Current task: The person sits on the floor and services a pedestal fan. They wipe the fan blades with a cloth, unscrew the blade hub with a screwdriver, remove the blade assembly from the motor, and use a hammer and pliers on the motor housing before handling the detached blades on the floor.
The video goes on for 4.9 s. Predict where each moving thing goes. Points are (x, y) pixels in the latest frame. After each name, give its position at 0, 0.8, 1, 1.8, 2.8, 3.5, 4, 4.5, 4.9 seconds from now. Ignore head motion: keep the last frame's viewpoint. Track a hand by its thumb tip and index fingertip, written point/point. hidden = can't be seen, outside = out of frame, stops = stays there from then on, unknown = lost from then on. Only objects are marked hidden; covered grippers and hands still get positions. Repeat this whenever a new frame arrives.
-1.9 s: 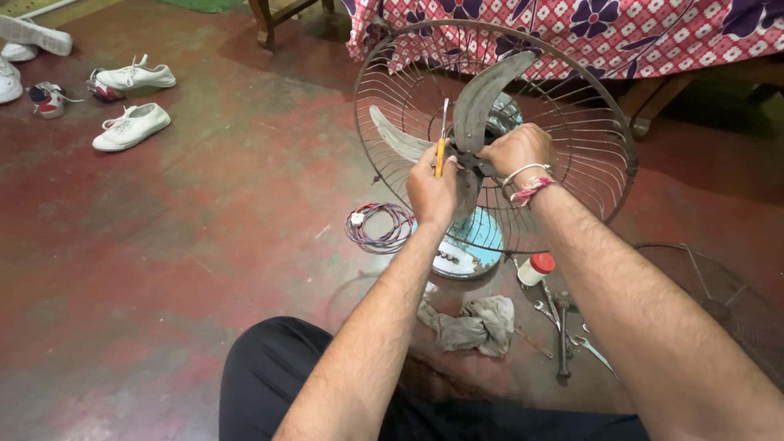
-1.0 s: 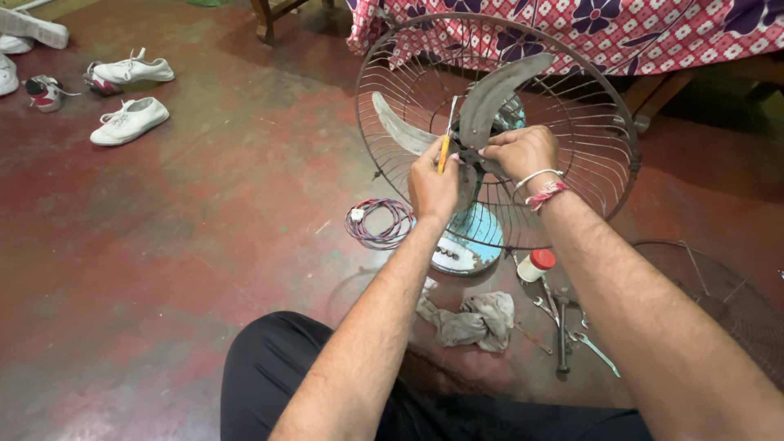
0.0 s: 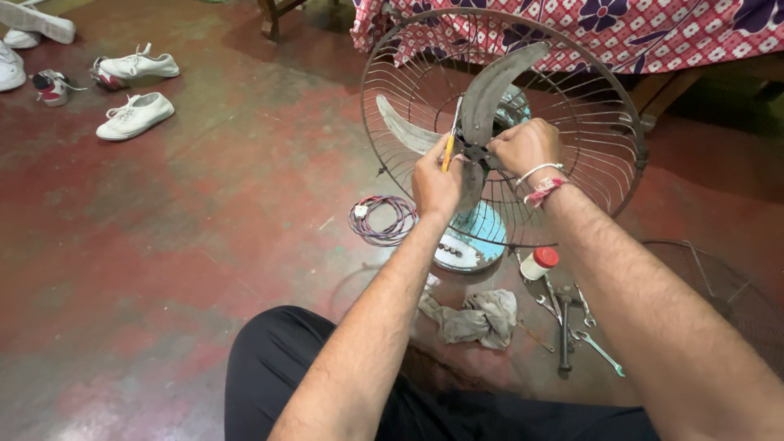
yellow and purple screwdriver: (448, 152) (458, 155) (458, 154) (375, 246) (404, 244) (509, 183) (572, 187) (572, 191) (565, 199)
left hand: (459, 157)/(449, 131) (469, 159)/(459, 129) (470, 160)/(461, 129) (380, 238)/(379, 250) (407, 233)/(418, 238) (461, 148)/(453, 153) (470, 148)/(433, 119) (474, 138)/(447, 135) (479, 143)/(452, 113)
right hand: (486, 141)/(494, 139) (497, 147)/(504, 142) (496, 146)/(503, 141) (429, 259)/(428, 254) (428, 263)/(429, 264) (525, 204)/(530, 207) (584, 208)/(596, 211) (591, 210)/(599, 213) (590, 220)/(600, 219)

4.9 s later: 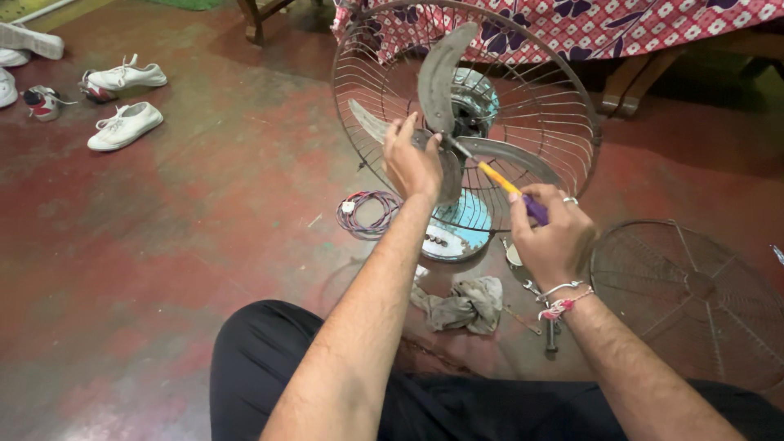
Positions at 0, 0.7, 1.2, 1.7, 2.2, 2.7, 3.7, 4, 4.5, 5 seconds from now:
yellow and purple screwdriver: (497, 179) (503, 161) (492, 101) (491, 104) (486, 103) (482, 102) (474, 95) stops
left hand: (439, 138)/(414, 115) (440, 131)/(405, 118) (444, 130)/(436, 158) (446, 132)/(392, 148) (451, 143)/(390, 153) (455, 135)/(387, 146) (476, 132)/(387, 149) stops
right hand: (517, 195)/(526, 193) (522, 181)/(530, 184) (503, 112)/(517, 93) (513, 102)/(519, 98) (504, 110)/(522, 95) (500, 107)/(517, 91) (508, 82)/(521, 79) (507, 82)/(524, 82) (505, 82)/(522, 80) (503, 75)/(523, 72)

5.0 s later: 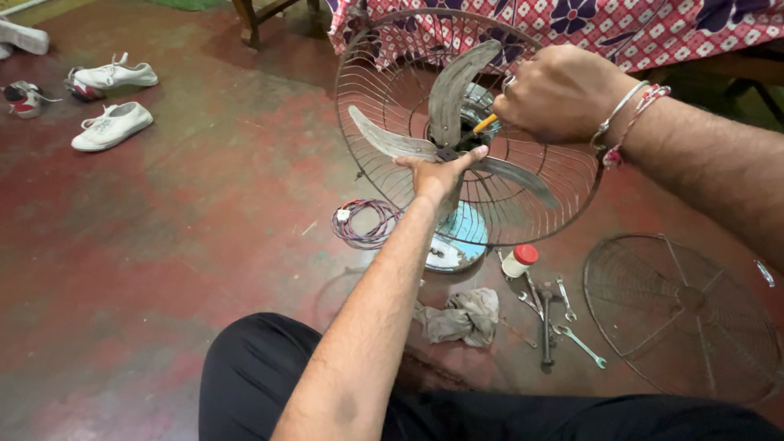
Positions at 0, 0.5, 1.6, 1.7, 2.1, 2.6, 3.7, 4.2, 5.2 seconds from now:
right hand: (517, 106)/(535, 105) (517, 114)/(533, 114) (504, 112)/(517, 109) (507, 112)/(522, 108) (496, 108)/(510, 107) (508, 116)/(525, 120) (499, 114)/(512, 113) (506, 112)/(521, 113) (506, 115)/(522, 115)

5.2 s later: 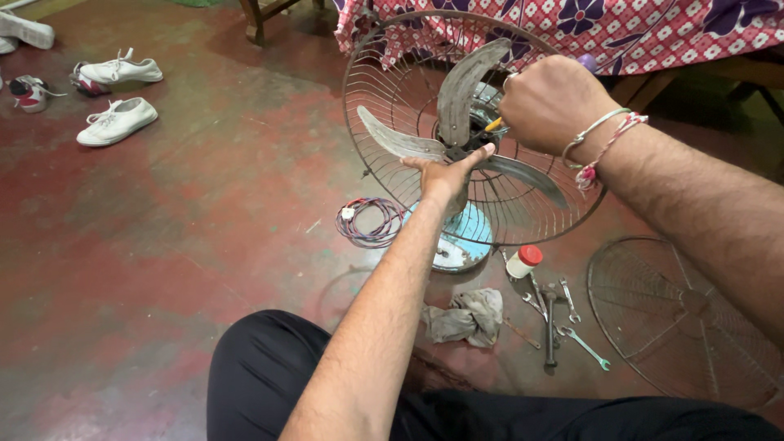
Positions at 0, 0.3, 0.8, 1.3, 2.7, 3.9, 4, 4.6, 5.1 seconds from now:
right hand: (520, 114)/(536, 114) (522, 114)/(537, 113) (522, 112)/(539, 111) (518, 113)/(531, 110) (516, 115)/(530, 116) (516, 116)/(530, 119) (513, 112)/(527, 115) (514, 115)/(527, 115) (509, 111)/(518, 111)

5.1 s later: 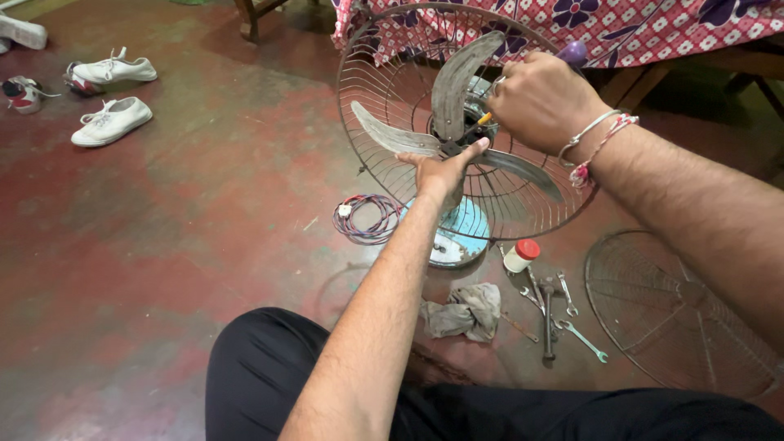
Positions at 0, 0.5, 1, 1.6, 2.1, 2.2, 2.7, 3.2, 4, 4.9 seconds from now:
yellow and purple screwdriver: (488, 118) (526, 88) (520, 89) (467, 154) (417, 157) (421, 152) (413, 152) stops
left hand: (484, 147)/(393, 161) (484, 149)/(394, 162) (484, 150)/(391, 160) (430, 150)/(456, 161) (435, 142)/(421, 133) (439, 140)/(420, 116) (432, 145)/(419, 130) (428, 136)/(422, 131) stops
right hand: (505, 106)/(515, 106) (500, 115)/(519, 114) (492, 118)/(498, 121) (467, 162)/(477, 152) (474, 141)/(474, 133) (469, 143)/(475, 136) (465, 136)/(470, 132) (459, 142)/(471, 127) (459, 143)/(469, 128) (461, 143)/(466, 131)

